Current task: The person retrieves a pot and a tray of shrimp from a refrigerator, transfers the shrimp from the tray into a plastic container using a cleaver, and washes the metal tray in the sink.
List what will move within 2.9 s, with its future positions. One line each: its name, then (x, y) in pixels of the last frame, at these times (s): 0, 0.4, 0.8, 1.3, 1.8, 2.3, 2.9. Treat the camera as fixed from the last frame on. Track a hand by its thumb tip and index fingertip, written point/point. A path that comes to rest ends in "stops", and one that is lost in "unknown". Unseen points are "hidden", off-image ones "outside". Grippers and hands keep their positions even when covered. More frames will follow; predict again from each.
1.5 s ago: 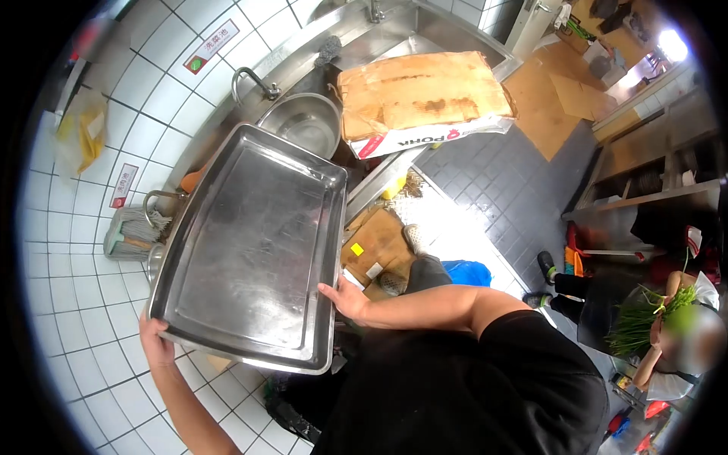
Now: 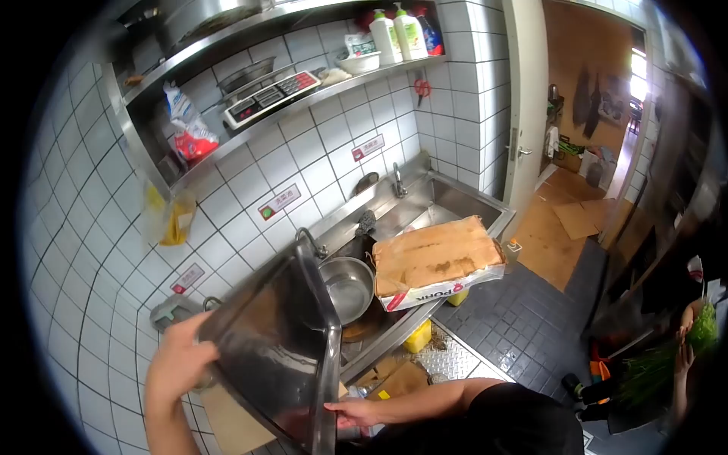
large shallow steel tray: (276, 347) (322, 302) (401, 246) (506, 181) (533, 199) (543, 197) (528, 182)
left hand: (212, 352)/(221, 321) (209, 349)/(216, 329) (279, 277)/(285, 268) (400, 58)/(397, 44) outside outside outside
right hand: (325, 405)/(323, 412) (402, 298)/(388, 314) (474, 241)/(464, 247) (541, 210)/(534, 208) (562, 233)/(558, 243) (573, 229)/(568, 233) (568, 210)/(561, 212)

